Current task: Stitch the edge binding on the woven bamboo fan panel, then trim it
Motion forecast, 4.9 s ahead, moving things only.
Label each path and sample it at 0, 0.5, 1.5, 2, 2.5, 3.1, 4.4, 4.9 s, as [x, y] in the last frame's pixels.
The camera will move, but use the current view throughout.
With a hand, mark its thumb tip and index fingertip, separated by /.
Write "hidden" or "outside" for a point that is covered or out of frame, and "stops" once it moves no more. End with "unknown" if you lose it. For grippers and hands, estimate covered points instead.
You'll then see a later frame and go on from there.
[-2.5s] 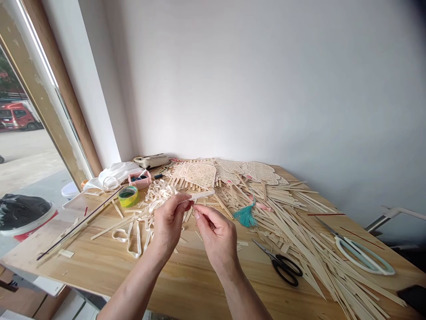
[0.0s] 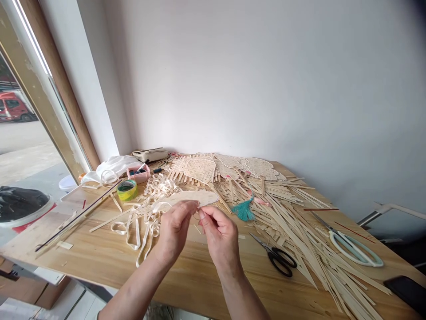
woven bamboo fan panel: [190, 197] [191, 194] [193, 197] [192, 199] [192, 197] [181, 193] [183, 200] [185, 200]
needle and thread: [198, 209] [200, 212] [200, 210] [201, 210] [213, 210] [197, 203] [193, 194] [195, 191]
cream binding ribbon: [140, 231] [141, 231] [141, 231] [140, 232] [138, 232] [127, 230] [130, 225] [132, 225]
left hand: [192, 207]/[198, 205] [193, 215]/[200, 210] [193, 212]/[200, 209] [193, 213]/[201, 210] [189, 209]/[197, 206] [182, 192]/[184, 196] [189, 199]/[192, 203] [189, 201]/[192, 204]
right hand: [201, 211]/[195, 214] [201, 215]/[197, 216] [200, 211]/[196, 216] [202, 214]/[204, 213] [220, 211]/[217, 211] [200, 207]/[196, 210] [191, 193]/[196, 198] [193, 189]/[197, 194]

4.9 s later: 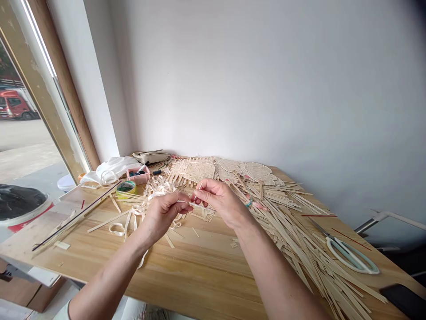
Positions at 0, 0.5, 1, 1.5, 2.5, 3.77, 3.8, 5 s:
woven bamboo fan panel: [184, 202] [185, 202] [186, 205] [183, 205] [181, 197] [175, 195] [175, 195] [176, 199]
needle and thread: [195, 194] [197, 190] [207, 180] [208, 184] [196, 199] [194, 196] [194, 196] [190, 200]
cream binding ribbon: [132, 225] [131, 225] [131, 224] [128, 228] [132, 227] [143, 234] [143, 234] [140, 239]
left hand: [188, 203]/[191, 206] [188, 202]/[192, 206] [189, 203]/[190, 207] [191, 204]/[191, 208] [193, 199]/[190, 199] [190, 196]/[190, 196] [189, 195]/[189, 196] [188, 202]/[190, 202]
right hand: [193, 191]/[197, 197] [197, 191]/[198, 192] [211, 183]/[209, 189] [213, 183]/[209, 190] [198, 199]/[194, 204] [198, 196]/[194, 201] [198, 196]/[194, 201] [195, 200]/[190, 205]

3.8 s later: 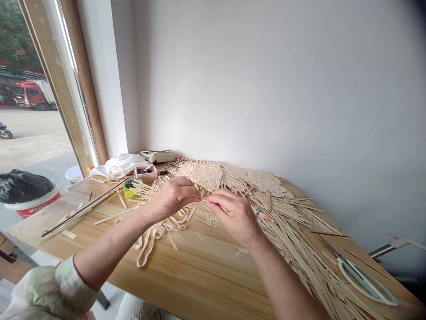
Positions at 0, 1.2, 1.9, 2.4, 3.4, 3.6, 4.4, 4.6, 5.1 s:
woven bamboo fan panel: [186, 197] [187, 201] [196, 217] [194, 220] [192, 224] [191, 222] [189, 203] [188, 205] [185, 205]
needle and thread: [205, 200] [201, 204] [217, 196] [211, 223] [205, 229] [206, 227] [211, 212] [208, 211] [200, 212]
cream binding ribbon: [153, 233] [149, 237] [143, 222] [141, 222] [140, 222] [139, 222] [146, 240] stops
left hand: [201, 199]/[200, 200] [199, 205]/[201, 205] [194, 215]/[201, 221] [196, 223]/[200, 226] [190, 232]/[197, 232] [191, 228]/[199, 230] [201, 209]/[206, 216] [200, 209]/[205, 215] [196, 212]/[200, 214]
right hand: [209, 200]/[205, 205] [206, 204]/[201, 208] [215, 208]/[214, 191] [224, 221]/[212, 228] [218, 226]/[209, 236] [218, 223]/[208, 232] [214, 210]/[212, 215] [212, 209]/[209, 216] [201, 211]/[200, 216]

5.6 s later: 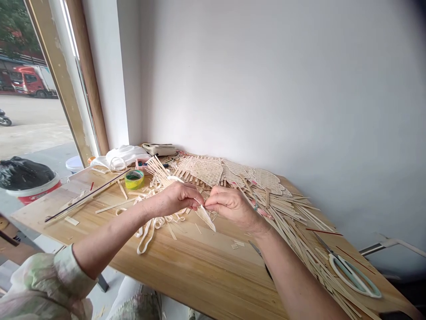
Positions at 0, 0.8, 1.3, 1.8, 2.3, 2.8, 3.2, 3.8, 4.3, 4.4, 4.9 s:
woven bamboo fan panel: [190, 196] [187, 198] [188, 197] [191, 201] [191, 206] [190, 209] [193, 214] [194, 215] [194, 213] [195, 211] [202, 201]
needle and thread: [204, 206] [202, 207] [202, 205] [206, 205] [207, 198] [211, 203] [199, 208] [199, 211] [200, 198] [210, 191] [207, 214]
cream binding ribbon: [148, 228] [148, 228] [148, 228] [150, 227] [147, 222] [142, 212] [143, 212] [143, 211] [143, 211] [143, 210] [148, 216]
left hand: [201, 205]/[204, 210] [198, 206]/[201, 210] [198, 204]/[201, 208] [197, 205]/[200, 210] [195, 208]/[196, 212] [194, 213]/[199, 215] [195, 218]/[202, 221] [196, 220]/[203, 223] [196, 217]/[202, 220] [196, 214]/[202, 216] [201, 207]/[208, 207]
right hand: [204, 206]/[203, 210] [205, 209]/[201, 211] [200, 204]/[202, 209] [203, 204]/[206, 209] [211, 200]/[206, 199] [216, 204]/[210, 204] [205, 200]/[199, 210] [199, 209]/[198, 215] [206, 195]/[200, 198] [216, 191]/[211, 191] [208, 214]/[202, 219]

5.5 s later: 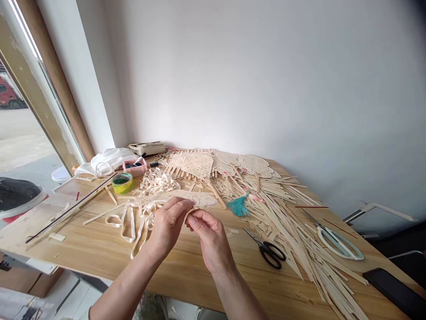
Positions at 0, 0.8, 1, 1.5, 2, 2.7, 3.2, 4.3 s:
needle and thread: [188, 214] [189, 213] [195, 212] [201, 206] [199, 204] [202, 203] [202, 203] [191, 207]
left hand: [189, 206]/[194, 204] [189, 206]/[194, 207] [188, 204]/[193, 204] [192, 205]/[197, 205] [191, 205]/[197, 205] [194, 204]/[200, 203] [194, 203]/[199, 204] [183, 196]/[188, 195]
right hand: [189, 215]/[188, 224] [190, 217]/[191, 228] [194, 214]/[190, 220] [204, 208]/[203, 209] [205, 206]/[205, 207] [208, 205]/[203, 204] [206, 206]/[205, 205] [193, 212]/[187, 210]

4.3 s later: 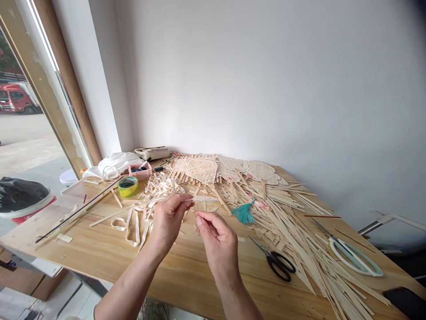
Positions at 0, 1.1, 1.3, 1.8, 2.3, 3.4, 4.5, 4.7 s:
woven bamboo fan panel: [190, 197] [190, 197] [190, 197] [190, 198] [192, 202] [191, 203] [187, 205] [188, 206]
left hand: [189, 201]/[193, 200] [188, 203]/[193, 204] [189, 203]/[193, 205] [190, 205]/[195, 207] [194, 210]/[199, 213] [192, 209]/[196, 210] [192, 217]/[197, 217] [192, 216]/[197, 219]
right hand: [198, 217]/[193, 215] [194, 218]/[193, 216] [194, 218]/[193, 216] [196, 221]/[194, 217] [200, 216]/[197, 218] [195, 225]/[194, 225] [195, 210]/[199, 214] [196, 200]/[202, 206]

